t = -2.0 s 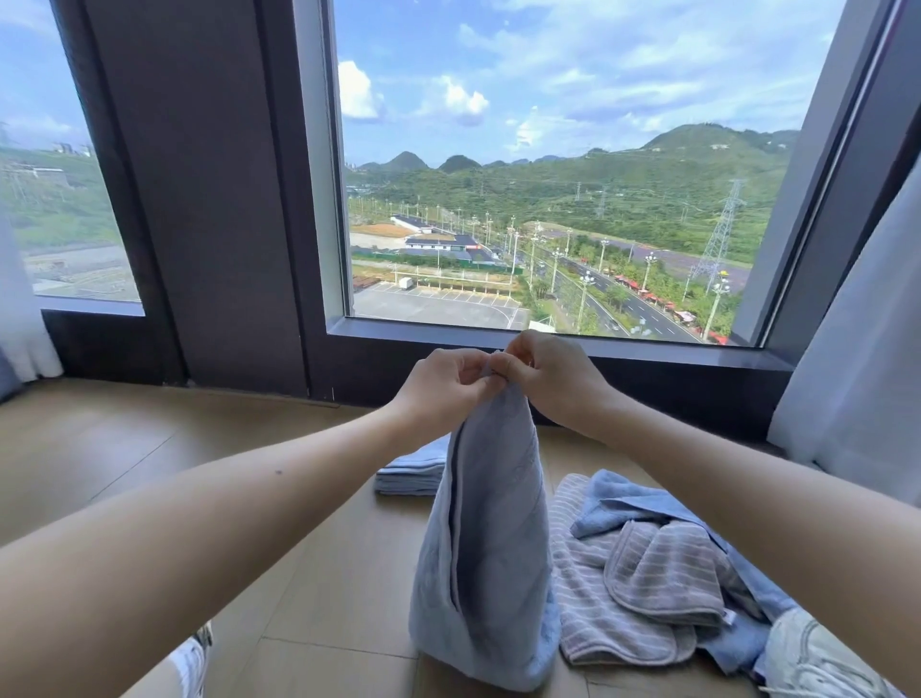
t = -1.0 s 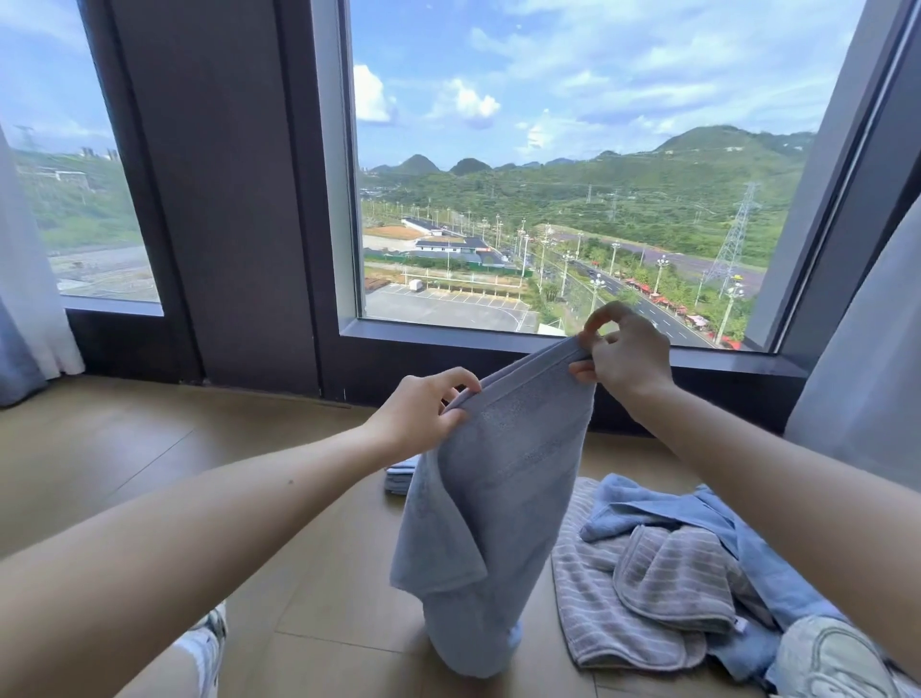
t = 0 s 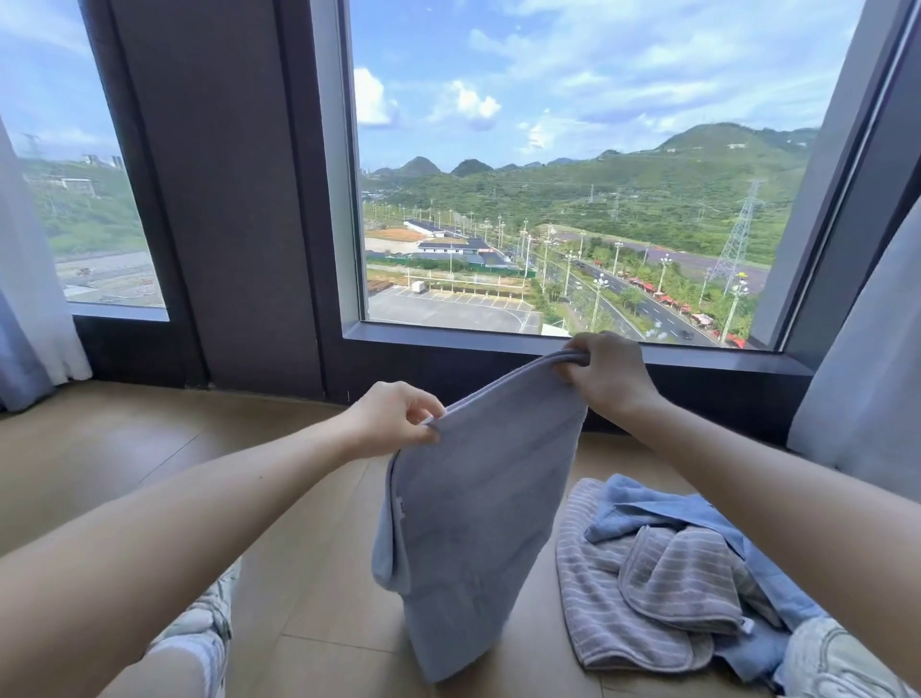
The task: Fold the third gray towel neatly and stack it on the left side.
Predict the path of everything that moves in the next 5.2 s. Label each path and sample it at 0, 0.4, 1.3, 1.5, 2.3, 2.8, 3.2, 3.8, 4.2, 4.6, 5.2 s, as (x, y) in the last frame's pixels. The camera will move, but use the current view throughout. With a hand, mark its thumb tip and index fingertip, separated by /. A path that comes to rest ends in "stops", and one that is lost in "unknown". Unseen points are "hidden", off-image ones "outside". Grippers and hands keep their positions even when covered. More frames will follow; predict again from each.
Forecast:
gray-blue towel: (478, 496) (477, 469) (443, 441) (453, 445) (453, 447) (465, 422) (469, 441) (468, 449) (467, 458) (428, 500) (488, 490)
left hand: (439, 434)/(446, 433) (405, 410)/(405, 421) (328, 335)/(344, 324) (339, 330)/(347, 330) (330, 327)/(338, 335) (326, 333)/(337, 336) (334, 310)/(338, 321) (333, 328)/(330, 334) (378, 332)/(369, 342) (492, 363)/(480, 365) (457, 457)/(452, 455)
right hand: (562, 357)/(555, 353) (598, 329)/(592, 335) (604, 354)/(615, 366) (620, 362)/(616, 367) (635, 358)/(617, 362) (629, 354)/(616, 358) (630, 344)/(623, 356) (606, 349)/(616, 364) (559, 338)/(579, 353) (485, 368)/(490, 353) (542, 321)/(541, 328)

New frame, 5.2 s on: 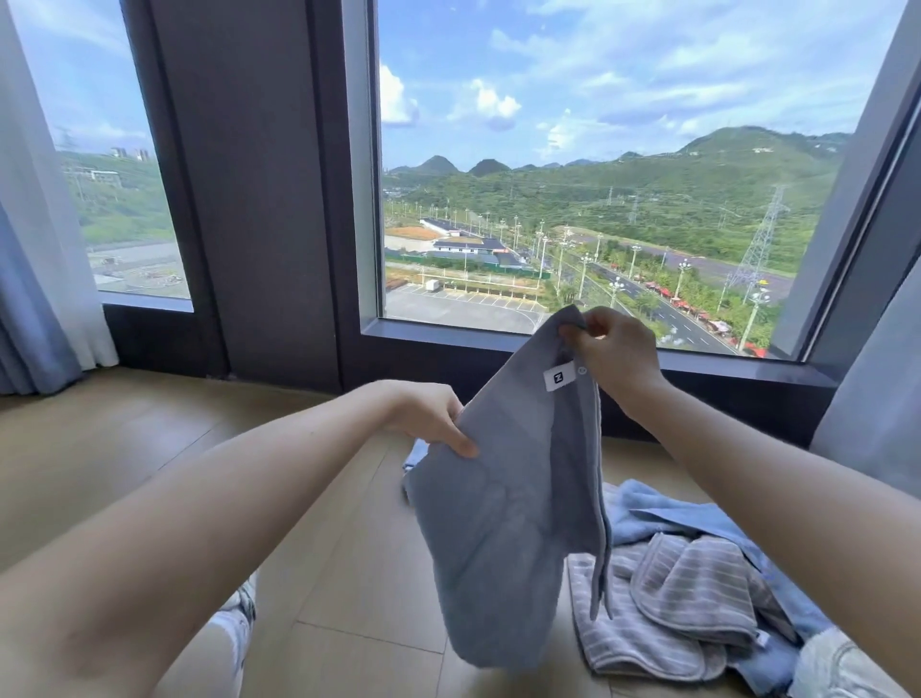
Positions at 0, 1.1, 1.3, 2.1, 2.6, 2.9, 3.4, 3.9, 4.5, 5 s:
gray-blue towel: (507, 489) (499, 442) (494, 438) (490, 504) (500, 498) (494, 490) (480, 469) (471, 455) (471, 459) (505, 438)
left hand: (477, 455)/(471, 453) (356, 320)/(364, 330) (354, 326)/(357, 334) (490, 335)/(498, 360) (500, 334)/(502, 358) (527, 346)/(506, 353) (472, 330)/(484, 331) (459, 323)/(467, 321) (436, 321)/(435, 322) (439, 320)/(431, 322)
right hand: (565, 322)/(564, 330) (644, 337)/(647, 354) (645, 357)/(643, 360) (522, 349)/(528, 362) (511, 351)/(519, 365) (554, 303)/(496, 360) (532, 382)/(533, 355) (534, 395)/(527, 364) (555, 366)/(574, 370) (563, 337)/(583, 335)

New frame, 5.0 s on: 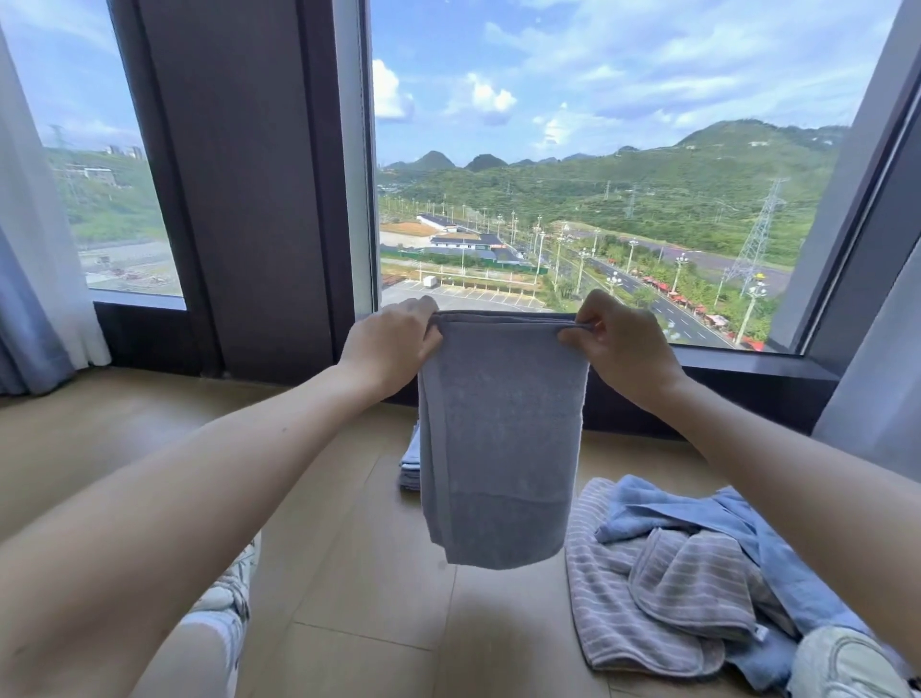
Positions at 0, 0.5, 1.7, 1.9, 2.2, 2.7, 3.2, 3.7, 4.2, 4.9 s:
gray-blue towel: (501, 435) (494, 430) (553, 445) (553, 449) (504, 476) (492, 412) (473, 452) (485, 483) (492, 471) (475, 454)
left hand: (433, 315)/(425, 317) (438, 290)/(439, 285) (509, 336)/(481, 285) (531, 422)/(519, 387) (501, 378)/(511, 380) (407, 336)/(413, 328) (385, 401)/(380, 403) (490, 419)/(487, 421) (513, 396)/(494, 385) (451, 387)/(479, 368)
right hand: (559, 331)/(579, 330) (565, 313)/(584, 299) (540, 388)/(548, 392) (529, 400)/(532, 403) (534, 419)/(556, 424) (601, 407)/(609, 414) (581, 425)/(590, 431) (492, 425)/(509, 435) (503, 370)/(487, 414) (533, 445)/(544, 430)

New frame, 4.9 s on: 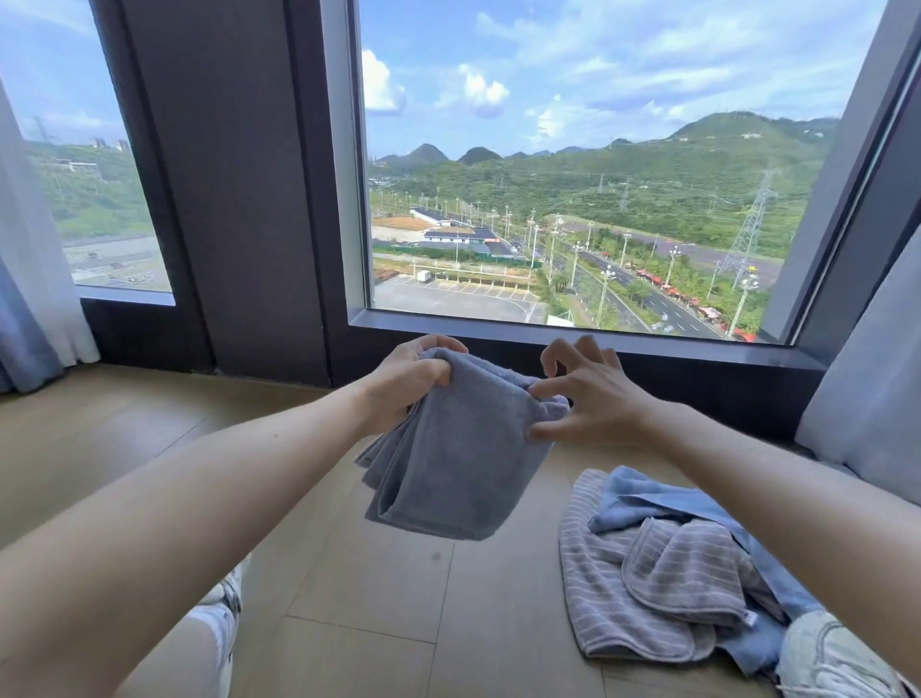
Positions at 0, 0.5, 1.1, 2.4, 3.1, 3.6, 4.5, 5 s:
gray-blue towel: (466, 446) (486, 427) (494, 421) (498, 381) (487, 398) (472, 349) (449, 405) (447, 415)
left hand: (442, 380)/(470, 360) (432, 363)/(446, 349) (435, 345)/(427, 350) (457, 335)/(446, 328) (450, 357)/(452, 344) (423, 336)/(448, 310) (417, 407)/(429, 392) (406, 422)/(405, 411)
right hand: (524, 436)/(536, 422) (536, 378)/(557, 376) (542, 354)/(570, 336) (549, 306)/(548, 308) (519, 360)/(548, 348) (513, 329)/(534, 292) (468, 419)/(477, 389) (480, 422)/(480, 411)

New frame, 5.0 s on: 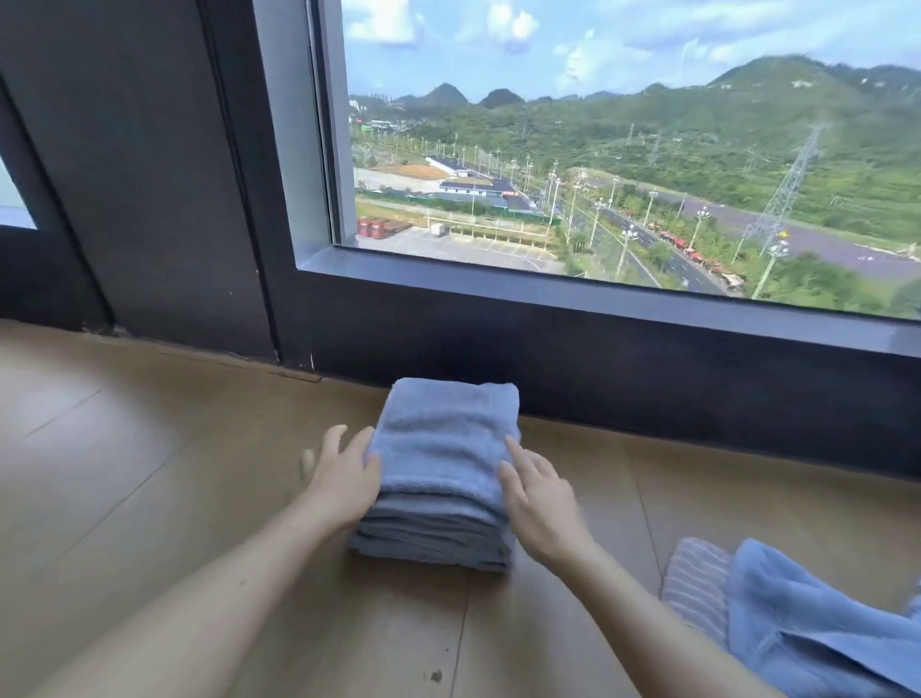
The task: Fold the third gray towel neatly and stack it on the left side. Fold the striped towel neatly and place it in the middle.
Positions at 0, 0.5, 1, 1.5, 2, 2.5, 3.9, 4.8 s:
gray-blue towel: (446, 439) (431, 471) stops
left hand: (371, 447)/(374, 422) (463, 467)/(474, 341) unknown
right hand: (506, 458)/(504, 431) (724, 569)/(653, 572) unknown

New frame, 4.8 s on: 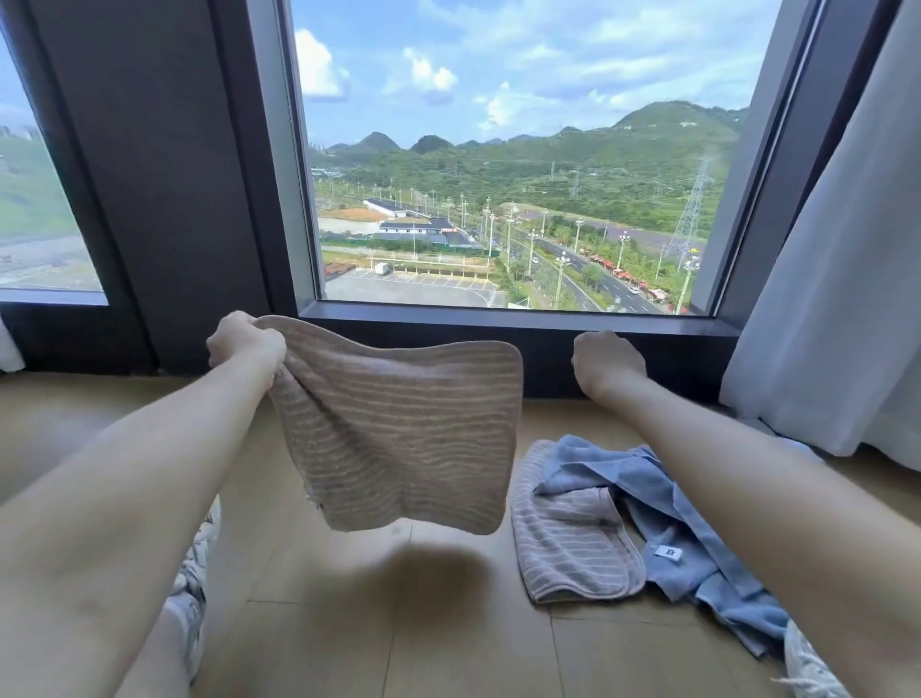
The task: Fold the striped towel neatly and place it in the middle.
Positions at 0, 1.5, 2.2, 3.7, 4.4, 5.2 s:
beige striped towel: (403, 429) (451, 433) (446, 481) (425, 461) (439, 445) (486, 454)
left hand: (255, 338)/(261, 330) (327, 298)/(329, 303) (406, 337)/(403, 346) (426, 324)/(445, 334) (387, 338)/(407, 344) (495, 330)/(488, 340)
right hand: (595, 361)/(586, 374) (569, 369)/(558, 388) (497, 348)/(495, 372) (494, 368)/(489, 364) (515, 343)/(529, 351) (474, 314)/(489, 311)

